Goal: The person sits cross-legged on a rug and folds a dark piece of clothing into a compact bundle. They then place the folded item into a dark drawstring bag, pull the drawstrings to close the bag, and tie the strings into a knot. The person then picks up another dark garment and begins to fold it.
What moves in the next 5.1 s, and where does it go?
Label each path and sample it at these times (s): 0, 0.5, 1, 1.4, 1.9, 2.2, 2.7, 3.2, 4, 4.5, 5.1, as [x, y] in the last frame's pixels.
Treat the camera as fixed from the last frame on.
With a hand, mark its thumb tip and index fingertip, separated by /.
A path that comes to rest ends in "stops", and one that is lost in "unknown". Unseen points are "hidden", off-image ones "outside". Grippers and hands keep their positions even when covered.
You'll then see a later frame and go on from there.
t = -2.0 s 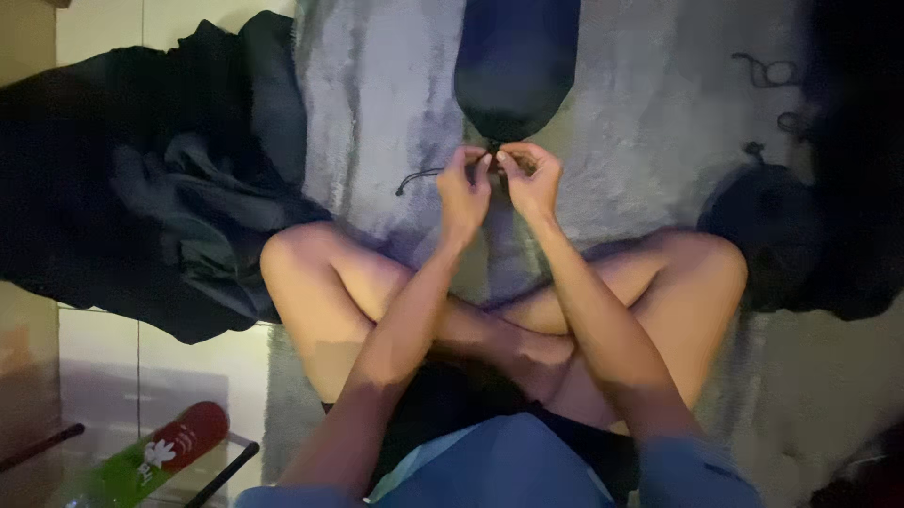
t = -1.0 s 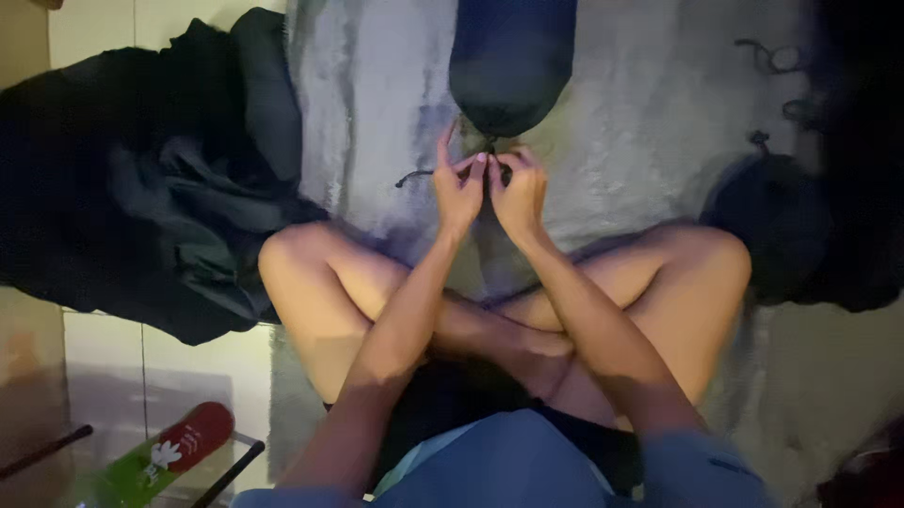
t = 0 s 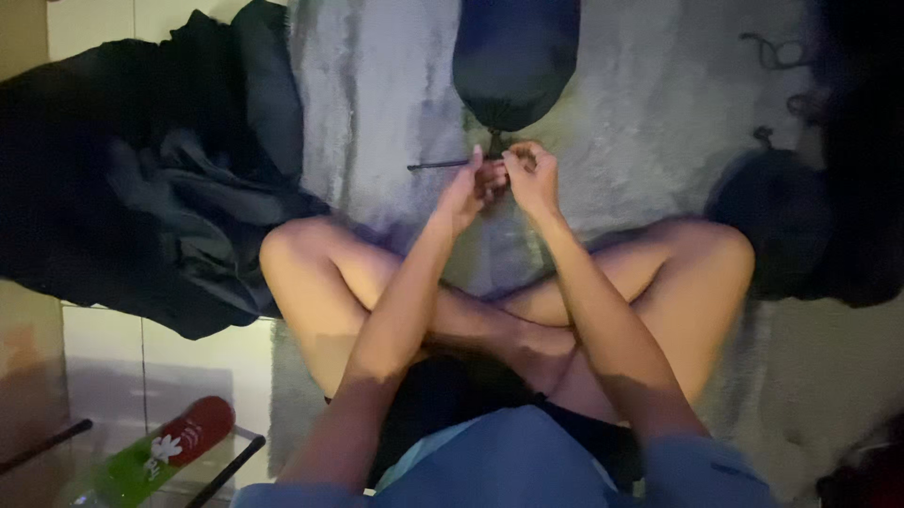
stuffed navy drawstring bag: [516, 59] [515, 60] [515, 62] [513, 62] [514, 62] [515, 60] [513, 60] [515, 66] [515, 29] [535, 17] outside
left hand: [481, 146]/[502, 162] [492, 134]/[496, 148] [484, 130]/[484, 147] [499, 156]/[496, 163] [507, 149]/[511, 156] [499, 146]/[504, 156] [504, 143]/[506, 159] [503, 136]/[510, 142] [471, 102]/[451, 112] [473, 113]/[498, 76] [513, 146]/[507, 113]
right hand: [507, 152]/[509, 151] [516, 144]/[521, 143] [502, 159]/[506, 155] [507, 149]/[503, 161] [509, 151]/[509, 168] [505, 150]/[507, 173] [506, 158]/[501, 179] [502, 162]/[502, 180] [521, 144]/[581, 124] [510, 90]/[588, 50] outside

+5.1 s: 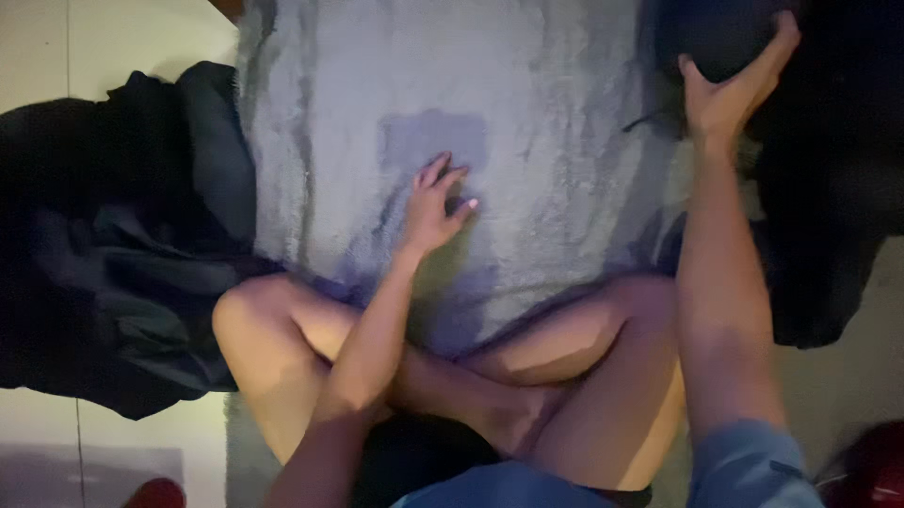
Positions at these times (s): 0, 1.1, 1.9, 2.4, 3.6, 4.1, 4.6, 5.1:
stuffed navy drawstring bag: [720, 31] [704, 53] stops
dark navy jacket: [148, 243] [148, 243] [288, 143] [318, 179] [438, 146] [461, 137] [469, 106] [444, 114]
left hand: [475, 201]/[468, 169] [337, 184]/[275, 148] [423, 77]/[437, 80] [386, 224]/[281, 151] [384, 201]/[340, 161] [415, 87]/[418, 13] [376, 122]/[347, 108] [414, 211]/[386, 173]
right hand: [681, 46]/[782, 9] [522, 167]/[542, 129] [494, 190]/[534, 142] [526, 156]/[565, 155] [632, 154]/[665, 134] [568, 187]/[600, 156] [518, 223]/[558, 157] [530, 227]/[541, 181]

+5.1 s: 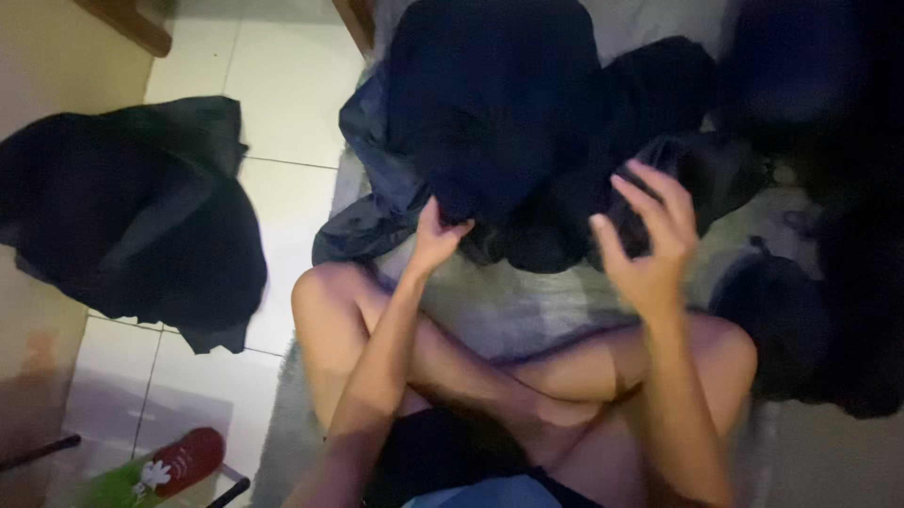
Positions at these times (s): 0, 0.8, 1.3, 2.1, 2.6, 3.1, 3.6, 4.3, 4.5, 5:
dark navy jacket: [516, 141] [542, 154] [538, 163] [531, 160] [531, 163] [518, 162] [525, 173] [525, 184] stops
left hand: [474, 221]/[456, 185] [540, 264]/[541, 192] [403, 171]/[425, 165] [452, 185]/[399, 157] [506, 216]/[521, 182] [300, 144]/[283, 131] [480, 235]/[482, 209] [560, 338]/[586, 310] [499, 225]/[492, 208] [583, 329]/[581, 324]
right hand: [587, 224]/[604, 180] [713, 189]/[705, 168] [528, 249]/[555, 183] [600, 190]/[614, 171] [562, 247]/[587, 217] [723, 181]/[741, 168] [532, 286]/[535, 228] [554, 264]/[555, 214] [566, 264]/[574, 254] [572, 219]/[599, 169]

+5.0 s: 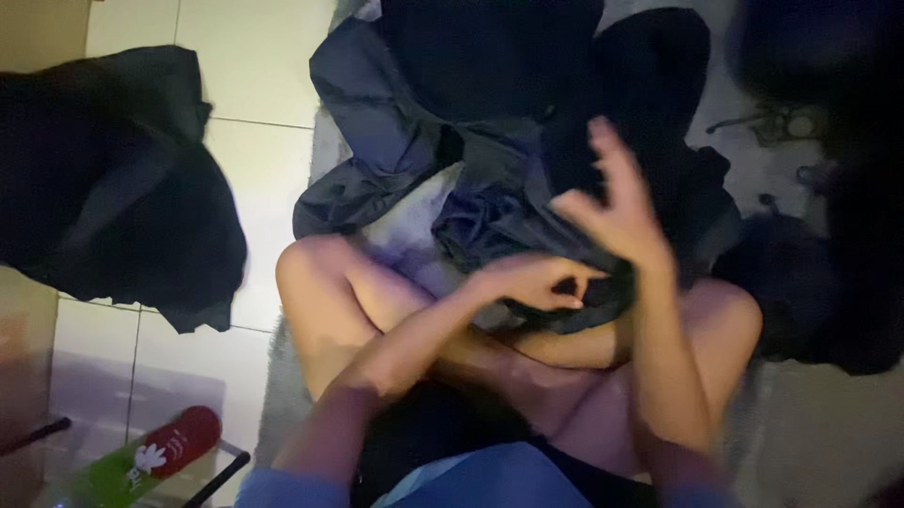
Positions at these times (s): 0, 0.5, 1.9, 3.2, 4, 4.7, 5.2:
dark navy jacket: [516, 155] [519, 181] [534, 200] [553, 190] [553, 191] [552, 168] [560, 169]
left hand: [580, 307]/[577, 301] [468, 131]/[427, 129] [429, 136]/[403, 124] [512, 187]/[514, 179] [531, 175]/[533, 151] [541, 183]/[534, 183] [528, 176]/[525, 183]
right hand: [569, 190]/[598, 133] [522, 319]/[509, 304] [599, 196]/[595, 185] [555, 190]/[550, 182] [549, 187]/[549, 179] [541, 190]/[543, 202] [540, 190]/[539, 201]

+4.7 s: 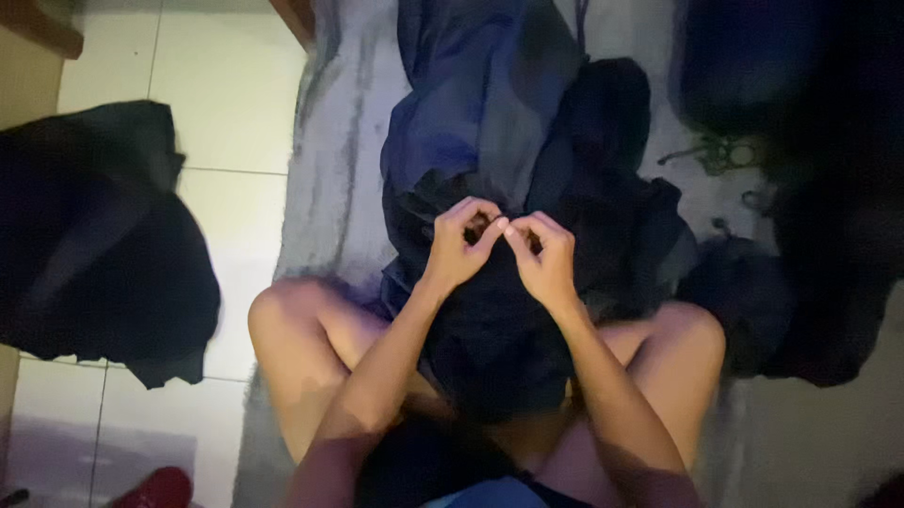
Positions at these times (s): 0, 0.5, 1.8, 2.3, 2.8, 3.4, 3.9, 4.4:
dark navy jacket: [516, 205] [522, 206] [498, 235] [530, 239] [524, 235] [520, 233] stops
left hand: [506, 219]/[500, 220] [494, 214]/[491, 220] [204, 35]/[193, 78] [456, 187]/[434, 200] [466, 262]/[469, 258] [462, 235]/[460, 227] [482, 255]/[483, 255] [485, 258]/[487, 255]
right hand: [507, 226]/[510, 237] [506, 226]/[506, 236] [540, 221]/[523, 198] [488, 238]/[501, 207] [511, 280]/[513, 256] [485, 262]/[482, 258] [495, 254]/[498, 241] [498, 256]/[500, 256]

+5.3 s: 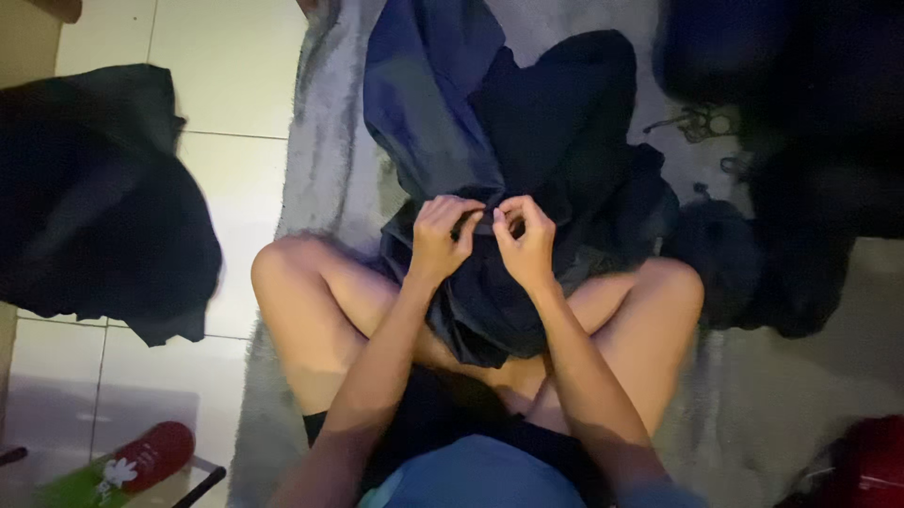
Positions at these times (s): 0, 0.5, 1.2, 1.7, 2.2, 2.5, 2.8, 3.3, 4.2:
dark navy jacket: [508, 181] [509, 182] [509, 176] [504, 175] [491, 185] [484, 189] [458, 191] [455, 170] [481, 170]
left hand: [478, 212]/[484, 211] [482, 217]/[486, 203] [485, 206]/[482, 212] [466, 216]/[469, 224] [472, 237]/[473, 233] [454, 217]/[460, 209] [448, 219]/[419, 191] [214, 71]/[196, 83] unknown
right hand: [498, 210]/[502, 212] [493, 214]/[497, 209] [499, 216]/[498, 203] [487, 210]/[470, 177] [472, 210]/[467, 209] [500, 205]/[507, 194] [487, 132]/[490, 69] [692, 19]/outside [408, 194]/[400, 180]

